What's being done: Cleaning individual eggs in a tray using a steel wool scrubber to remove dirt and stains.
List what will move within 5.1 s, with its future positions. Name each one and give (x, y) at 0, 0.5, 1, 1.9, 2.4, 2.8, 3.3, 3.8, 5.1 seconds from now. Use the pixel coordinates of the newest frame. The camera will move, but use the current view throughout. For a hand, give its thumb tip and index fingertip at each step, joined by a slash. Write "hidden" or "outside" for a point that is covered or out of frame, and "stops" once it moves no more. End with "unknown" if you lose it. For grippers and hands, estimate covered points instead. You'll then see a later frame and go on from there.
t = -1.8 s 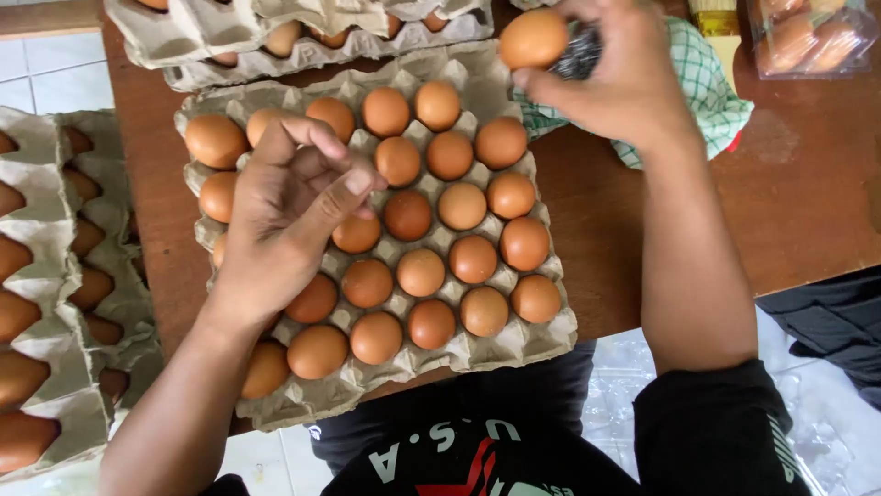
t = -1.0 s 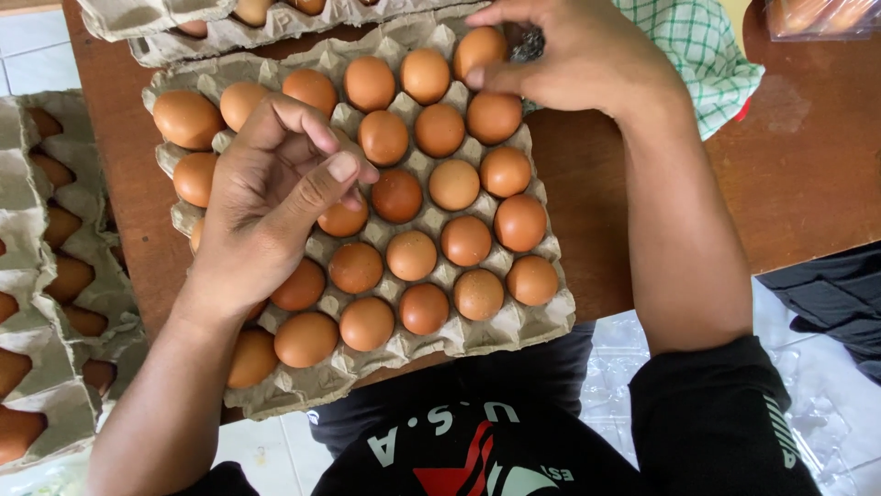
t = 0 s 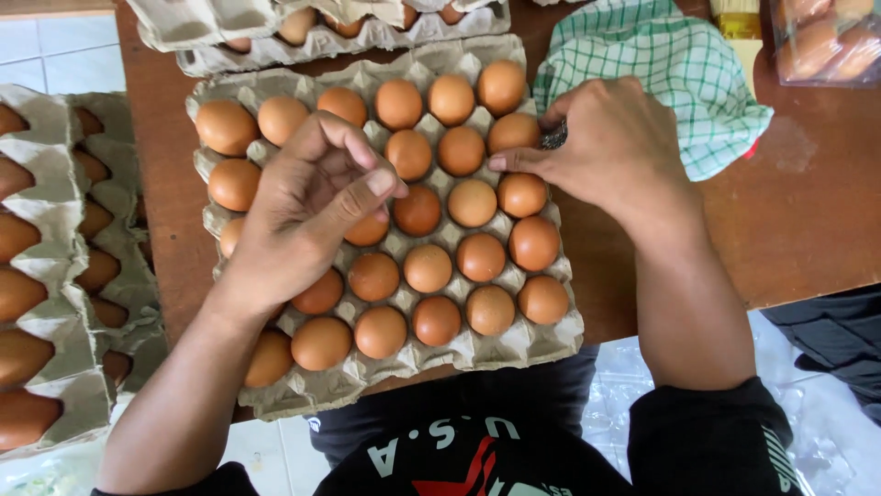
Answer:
brown egg: (513, 136) (504, 123) (383, 183) (377, 208) (379, 206) (376, 191) (381, 196) (382, 211) (357, 166)
steel wool scrubber: (553, 134) (548, 132) (455, 199) (389, 208) (393, 205) (398, 228) (417, 220) (414, 201) (436, 138)
left hand: (385, 182)/(365, 170) (386, 189)/(368, 164) (356, 154)/(398, 142) (365, 157)/(379, 155) (362, 159)/(380, 156) (358, 155)/(374, 152) (362, 156)/(377, 154) (363, 166)/(390, 160) (309, 126)/(385, 120)
right hand: (486, 169)/(543, 139) (496, 152)/(530, 93) (387, 237)/(424, 130) (397, 190)/(386, 184) (418, 208)/(392, 188) (402, 227)/(393, 230) (391, 230)/(412, 210) (407, 194)/(390, 193) (433, 153)/(446, 125)

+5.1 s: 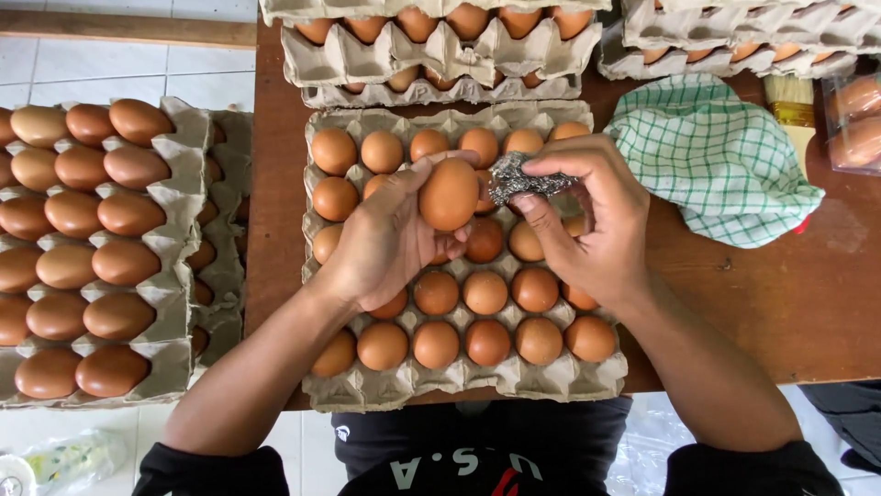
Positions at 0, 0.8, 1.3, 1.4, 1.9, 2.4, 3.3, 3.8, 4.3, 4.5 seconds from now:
brown egg: (449, 194) (449, 226) (456, 224) (457, 213) (456, 220) (439, 192) (447, 212) (467, 209) (463, 207) (463, 223)
steel wool scrubber: (523, 179) (464, 200) (470, 184) (455, 232) (464, 229) (534, 155) (466, 204) (455, 233) (463, 225) (483, 191)
left hand: (422, 158)/(477, 161) (439, 193)/(473, 187) (459, 185)/(474, 200) (452, 177)/(487, 182) (462, 222)/(485, 193) (440, 184)/(431, 160) (436, 173)/(469, 170) (477, 268)/(476, 181) (436, 264)/(474, 184) (492, 255)/(481, 196)
right hand: (519, 191)/(533, 170) (468, 228)/(456, 225) (497, 213)/(481, 200) (473, 289)/(452, 276) (487, 221)/(465, 211) (557, 156)/(556, 157) (481, 212)/(472, 207) (460, 274)/(442, 266) (466, 272)/(462, 265) (485, 232)/(486, 224)

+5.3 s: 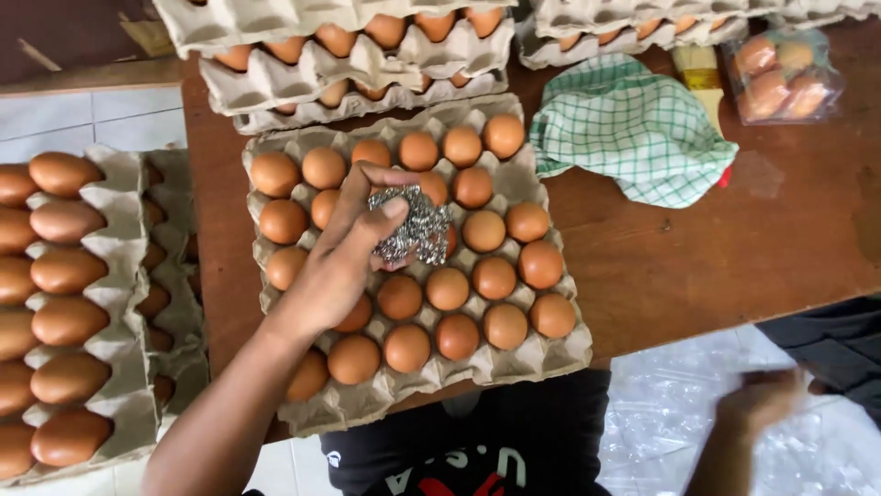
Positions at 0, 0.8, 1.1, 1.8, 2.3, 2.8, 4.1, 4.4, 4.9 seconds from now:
steel wool scrubber: (412, 226) (395, 204) (390, 205) (395, 217) (405, 210) (396, 237) (403, 217) (408, 209) (412, 203)
left hand: (399, 204)/(411, 189) (373, 181)/(391, 172) (368, 181)/(389, 170) (375, 187)/(403, 165) (327, 174)/(420, 182) (347, 176)/(398, 176) (351, 185)/(403, 191) (378, 188)/(397, 175) (388, 191)/(409, 186)
right hand: (792, 372)/(776, 381) (644, 295)/(634, 300) (665, 344)/(662, 350) (408, 237)/(380, 184) (424, 207)/(428, 188) (429, 228)/(421, 227) (407, 223)/(375, 234) (412, 211)/(400, 205) (424, 196)/(409, 180)

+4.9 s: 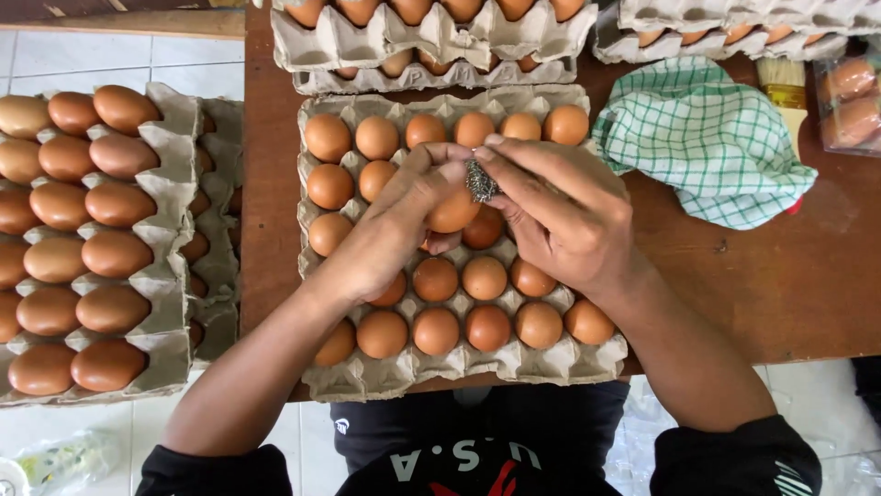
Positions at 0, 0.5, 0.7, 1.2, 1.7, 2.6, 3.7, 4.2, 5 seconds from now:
brown egg: (452, 204) (448, 205) (447, 205) (453, 203) (453, 167) (446, 178) (450, 174) (459, 200) (442, 203)
steel wool scrubber: (480, 180) (451, 200) (470, 178) (478, 164) (478, 179) (476, 177) (475, 203) (493, 173) (479, 198)
left hand: (456, 164)/(475, 163) (444, 154)/(473, 155) (448, 158)/(471, 163) (451, 167)/(460, 168) (433, 146)/(453, 143) (442, 161)/(435, 151) (439, 170)/(436, 144) (444, 176)/(427, 164) (429, 173)/(419, 150)
right hand: (493, 175)/(483, 156) (457, 235)/(440, 233) (465, 210)/(466, 187) (490, 175)/(486, 166) (479, 195)/(486, 181) (496, 175)/(484, 174) (487, 210)/(479, 196) (518, 184)/(491, 161) (496, 224)/(482, 211)

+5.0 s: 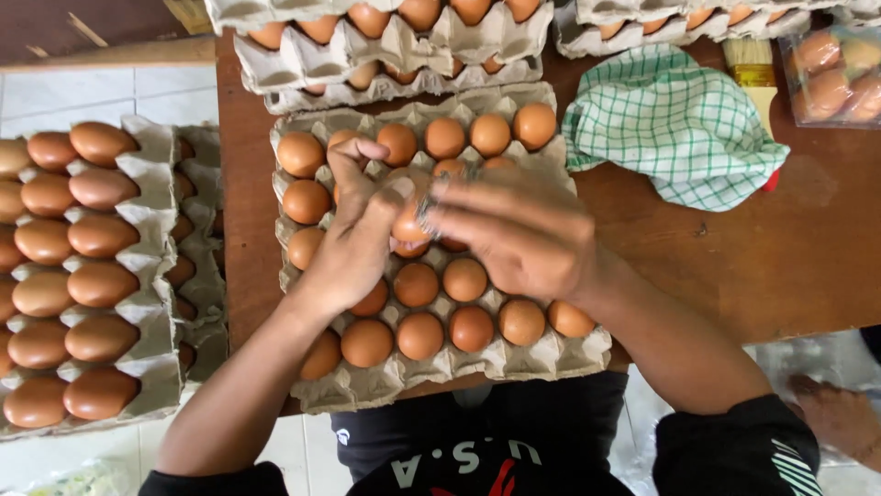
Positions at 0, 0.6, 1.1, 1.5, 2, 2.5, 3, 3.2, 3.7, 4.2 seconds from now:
brown egg: (409, 211) (417, 209) (423, 198) (414, 200) (423, 217) (420, 195) (422, 208) (418, 203) (418, 207) (419, 197)
steel wool scrubber: (435, 204) (434, 178) (434, 218) (439, 200) (445, 182) (439, 203) (442, 173) (440, 202) (444, 176) (445, 171)
left hand: (392, 182)/(382, 161) (398, 171)/(401, 166) (404, 168)/(432, 159) (404, 161)/(439, 167) (412, 169)/(436, 171) (407, 166)/(444, 162) (418, 174)/(435, 172) (413, 174)/(444, 169) (414, 172)/(439, 176) (404, 166)/(443, 162)
right hand: (454, 228)/(438, 216) (436, 210)/(435, 194) (424, 266)/(410, 260) (435, 239)/(422, 239) (459, 207)/(445, 207) (424, 239)/(408, 237) (442, 207)/(437, 197) (424, 247)/(411, 241) (445, 207)/(437, 203) (456, 185)/(446, 181)

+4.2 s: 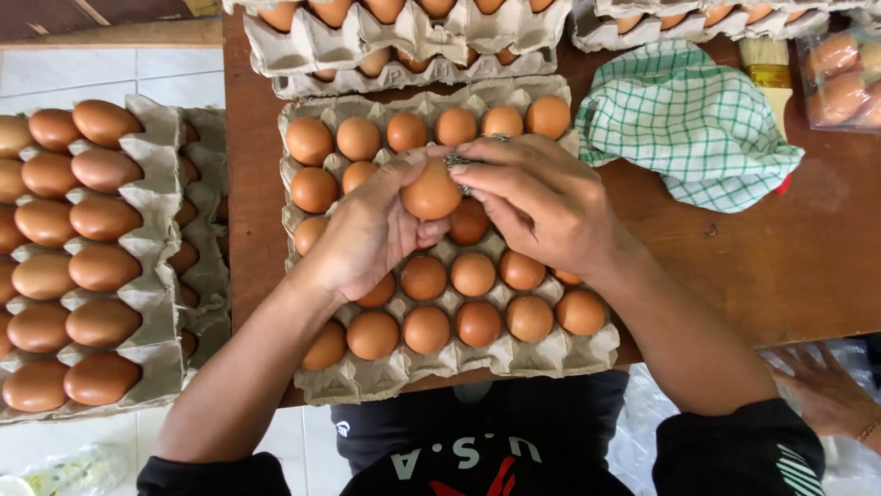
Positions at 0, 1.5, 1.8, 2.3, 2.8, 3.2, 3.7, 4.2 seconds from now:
steel wool scrubber: (461, 163) (471, 173) (462, 176) (467, 166) (494, 172) (456, 208) (451, 201) (474, 174)
left hand: (418, 156)/(457, 153) (418, 153)/(454, 158) (427, 165)/(455, 161) (424, 156)/(443, 153) (423, 159)/(432, 154) (422, 152)/(455, 159) (420, 151)/(459, 154) (434, 165)/(460, 161)
right hand: (471, 177)/(462, 172) (461, 211)/(455, 202) (479, 200)/(466, 190) (482, 174)/(470, 171) (487, 175)/(483, 187) (451, 239)/(437, 233) (440, 234)/(434, 226) (482, 172)/(473, 172)

